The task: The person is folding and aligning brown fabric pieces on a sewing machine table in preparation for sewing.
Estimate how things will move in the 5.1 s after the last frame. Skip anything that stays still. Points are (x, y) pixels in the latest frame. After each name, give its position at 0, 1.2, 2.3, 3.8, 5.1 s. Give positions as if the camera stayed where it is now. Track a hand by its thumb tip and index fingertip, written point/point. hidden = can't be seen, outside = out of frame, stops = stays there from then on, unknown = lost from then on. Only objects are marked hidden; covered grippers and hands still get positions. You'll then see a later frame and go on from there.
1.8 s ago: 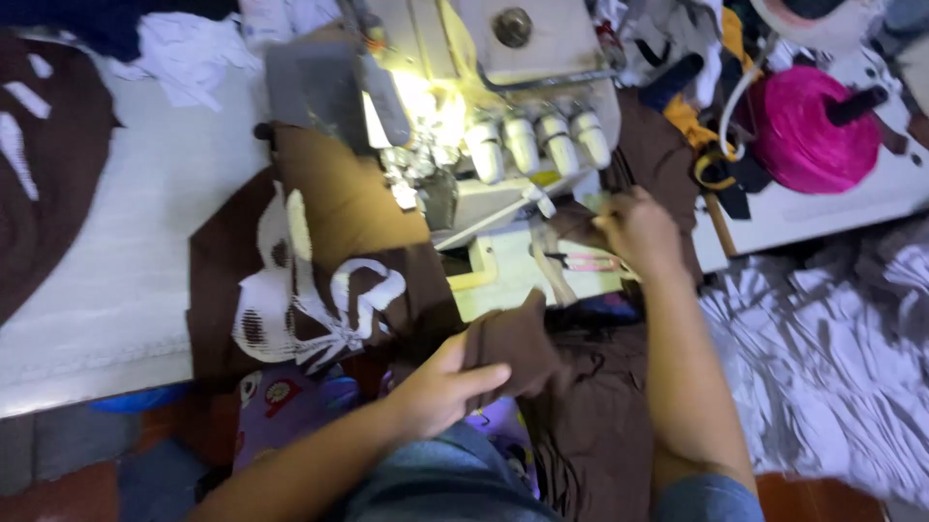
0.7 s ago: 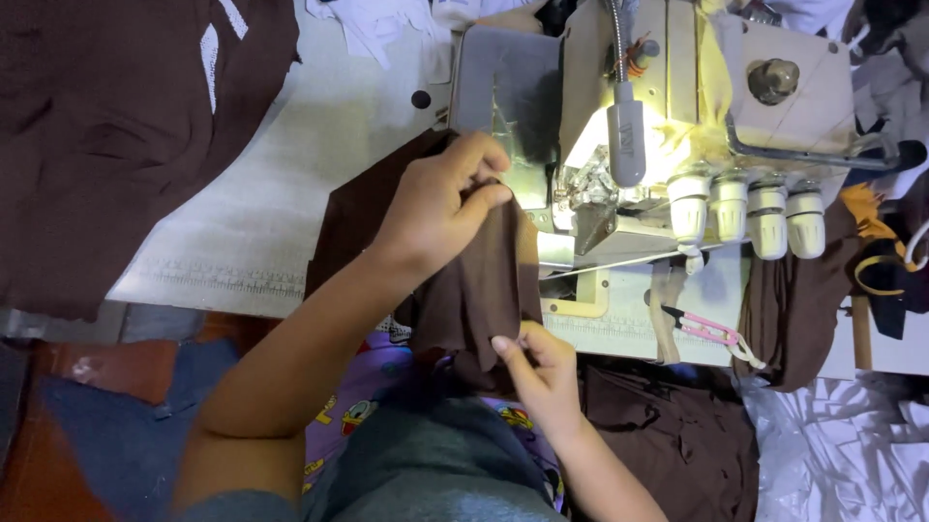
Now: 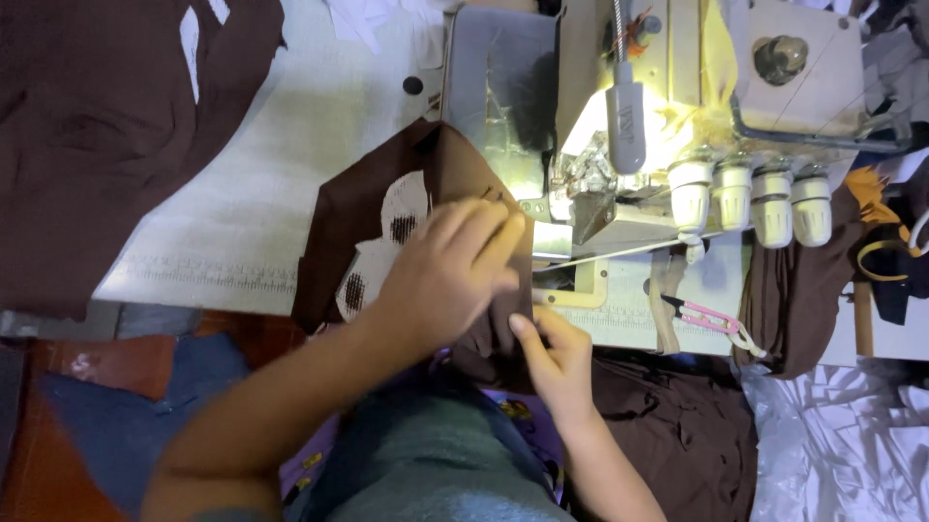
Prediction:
brown shirt with white bow print: (406, 239) (413, 219) (385, 200) (391, 195) (348, 216)
brown sleeve piece: (491, 304) (512, 295) (497, 266) (503, 203) (499, 212)
left hand: (516, 280)/(521, 222) (541, 254)/(547, 200) (465, 281)/(479, 273) (540, 319)/(557, 288) (516, 343)/(515, 340)
right hand: (517, 319)/(518, 339) (556, 312)/(546, 325) (493, 377)/(488, 359) (536, 318)/(530, 322) (505, 355)/(509, 356)

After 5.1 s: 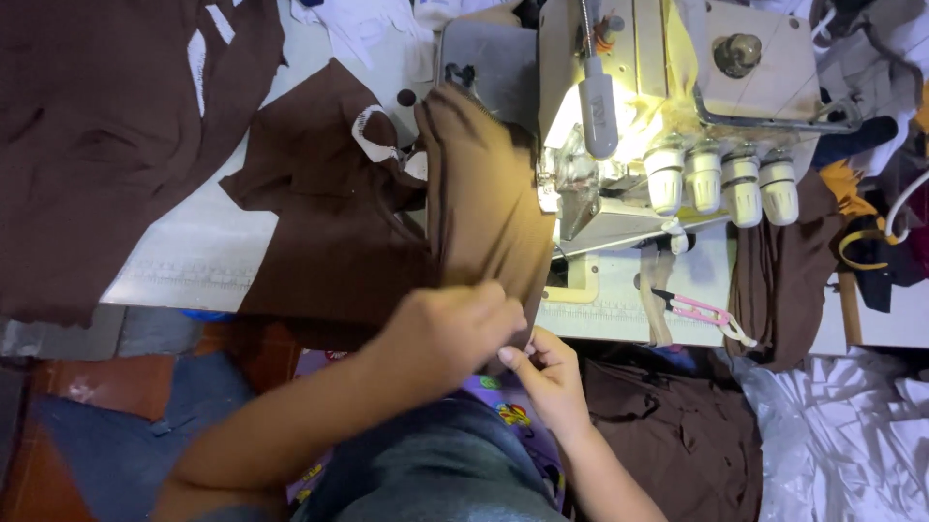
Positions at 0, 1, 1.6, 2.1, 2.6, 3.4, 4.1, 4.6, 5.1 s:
brown shirt with white bow print: (348, 218) (358, 232) (362, 226) (366, 225) (359, 203) (339, 194) (374, 252) (520, 408) (402, 266)
brown sleeve piece: (491, 210) (487, 212) (489, 213) (493, 211) (491, 184) (460, 242) (544, 319) hidden hidden
left hand: (510, 328)/(509, 327) (513, 358)/(527, 352) (506, 369)/(516, 375) (485, 390)/(488, 385) (519, 349)/(522, 278) (485, 191)/(478, 170) (397, 351)/(386, 348) (340, 520)/(351, 507) (480, 85)/(487, 91)
right hand: (502, 351)/(505, 352) (520, 338)/(515, 344) (516, 375)/(509, 376) (521, 375)/(513, 364) (540, 320)/(529, 316) (540, 267)/(561, 238) (411, 345)/(402, 332) (727, 376)/(758, 366) (537, 423)/(536, 420)

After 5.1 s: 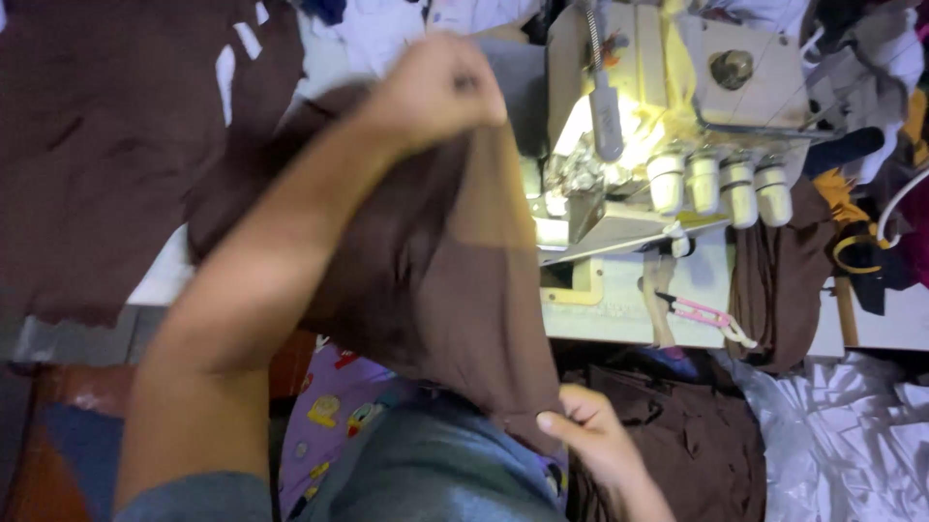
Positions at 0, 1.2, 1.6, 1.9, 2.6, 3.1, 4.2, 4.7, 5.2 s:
brown shirt with white bow print: (414, 268) (437, 241) (437, 241) (437, 241) (437, 241) (437, 241) (404, 238) (407, 226) (405, 223)
brown sleeve piece: (777, 268) (807, 294) (685, 384) (604, 362) (491, 314) (468, 264) (505, 258) (523, 257) (510, 266)
left hand: (489, 99)/(496, 105) (562, 352)/(580, 364) (634, 341)/(640, 308) (579, 339)/(580, 294) (534, 257)/(538, 226) (485, 179)/(474, 153) (540, 296)/(539, 222) (535, 272)/(542, 213) (537, 254)/(539, 194)
right hand: (543, 420)/(541, 418) (836, 268)/(824, 281) (700, 392)/(685, 388) (628, 405)/(612, 397) (516, 343)/(516, 324) (508, 311)/(503, 303) (536, 348)/(553, 377) (546, 316)/(551, 341) (548, 315)/(545, 325)

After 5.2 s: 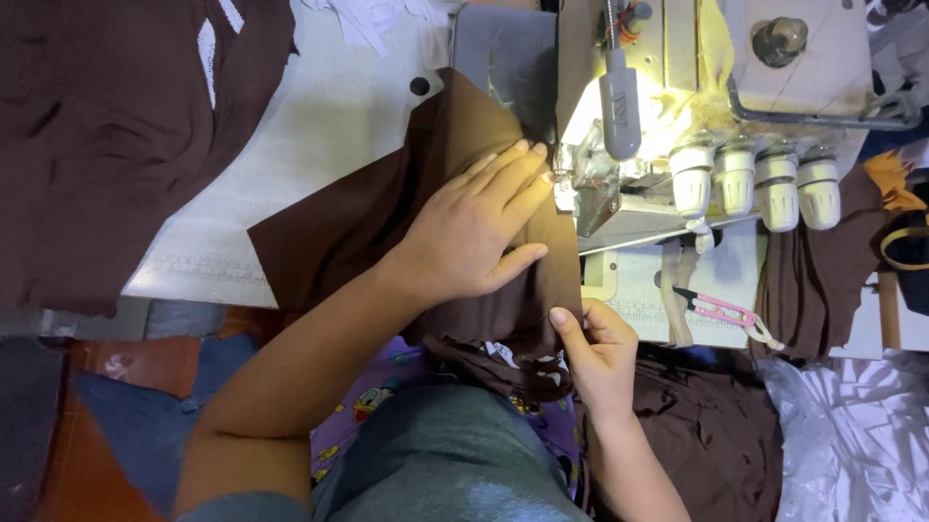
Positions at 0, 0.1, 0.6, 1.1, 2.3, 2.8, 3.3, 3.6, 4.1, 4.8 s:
brown shirt with white bow print: (406, 210) (392, 214) (386, 244) (376, 189) (384, 202) (394, 209) (327, 198) (329, 196) (334, 205) (338, 200)
brown sleeve piece: (508, 283) (508, 279) (497, 254) (496, 259) (496, 193) (509, 196) (483, 198) (498, 215) (496, 216) (502, 205)
left hand: (546, 249)/(549, 183) (527, 244)/(531, 173) (289, 166)/(298, 159) (453, 256)/(470, 254) (541, 271)/(544, 266) (294, 251)/(294, 250) (461, 261)/(472, 237) (462, 201)/(463, 221) (510, 321)/(501, 337) (511, 350)/(537, 343)
right hand: (557, 311)/(554, 321) (557, 318)/(554, 324) (493, 355)/(493, 330) (488, 373)/(492, 333) (548, 306)/(538, 309) (523, 356)/(525, 368) (519, 322)/(522, 321) (503, 313)/(502, 298) (519, 345)/(517, 343) (531, 333)/(524, 331)

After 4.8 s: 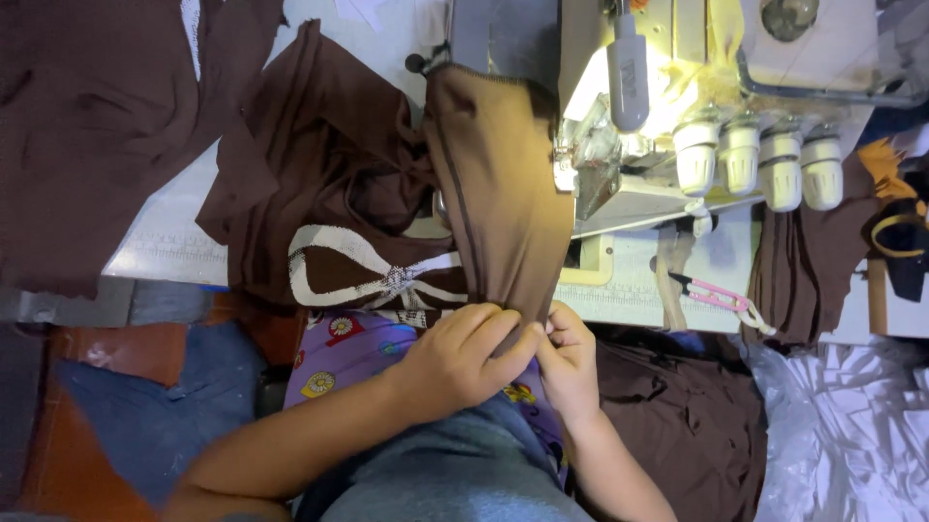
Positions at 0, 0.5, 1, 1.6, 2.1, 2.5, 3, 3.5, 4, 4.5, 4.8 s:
brown shirt with white bow print: (334, 181) (347, 187) (345, 193) (340, 190) (339, 171) (328, 161) (348, 239) (293, 354) (724, 459) (779, 497) (671, 426)
brown sleeve piece: (505, 188) (505, 183) (504, 187) (502, 189) (495, 125) (475, 84) hidden hidden hidden hidden hidden
left hand: (515, 335)/(542, 328) (513, 364)/(526, 363) (512, 360)/(515, 357) (358, 265)/(373, 247) (514, 254)/(545, 235) (517, 174)/(543, 145) (481, 337)/(490, 309) (399, 343)/(416, 331) (681, 349)/(681, 311) (641, 380)/(656, 385) (483, 318)/(483, 296)
right hand: (531, 320)/(524, 318) (511, 349)/(510, 353) (520, 363)/(507, 344) (520, 364)/(513, 354) (553, 275)/(542, 268) (567, 226)/(579, 206) (554, 267)/(540, 270) (528, 345)/(507, 344) (790, 496)/(803, 506) outside (579, 484)/(593, 482)

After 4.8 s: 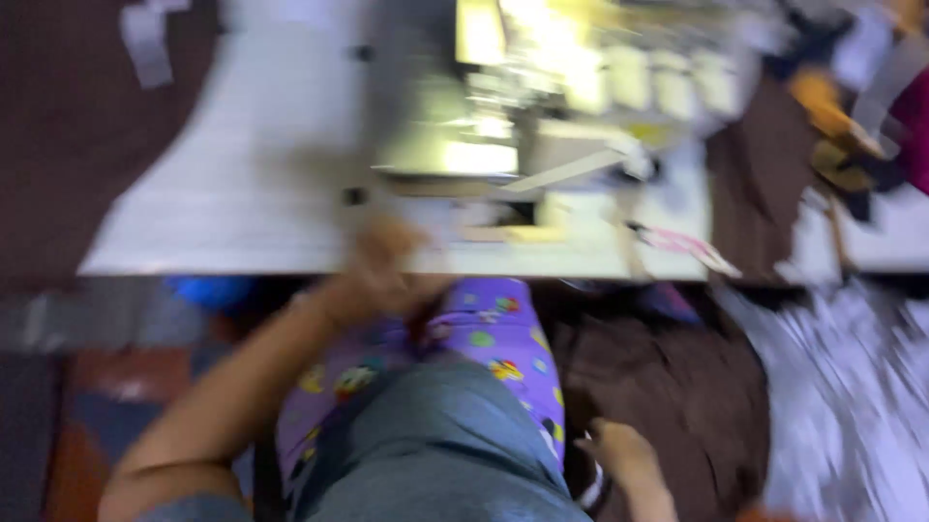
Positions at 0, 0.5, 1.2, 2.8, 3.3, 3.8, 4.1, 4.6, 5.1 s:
brown shirt with white bow print: (80, 123) (49, 111) (323, 209) (278, 349) (384, 204) (399, 192) stops
brown sleeve piece: hidden hidden hidden hidden (749, 150) (749, 150) (763, 158) (584, 258) (434, 264)
left hand: (440, 277)/(437, 256) (153, 119)/(106, 90) (350, 260)/(370, 240) (4, 219)/(27, 221) (398, 30)/(388, 45) (327, 103)/(320, 80) (340, 186)/(352, 189) (601, 265)/(605, 260) (389, 239)/(409, 213)
right hand: (578, 447)/(593, 445) (529, 374)/(535, 348) (446, 255)/(447, 238) (549, 416)/(569, 426) (532, 324)/(528, 325) (743, 169)/(761, 169) (819, 144)/(815, 140) (560, 342)/(584, 330) (505, 302)/(505, 301)

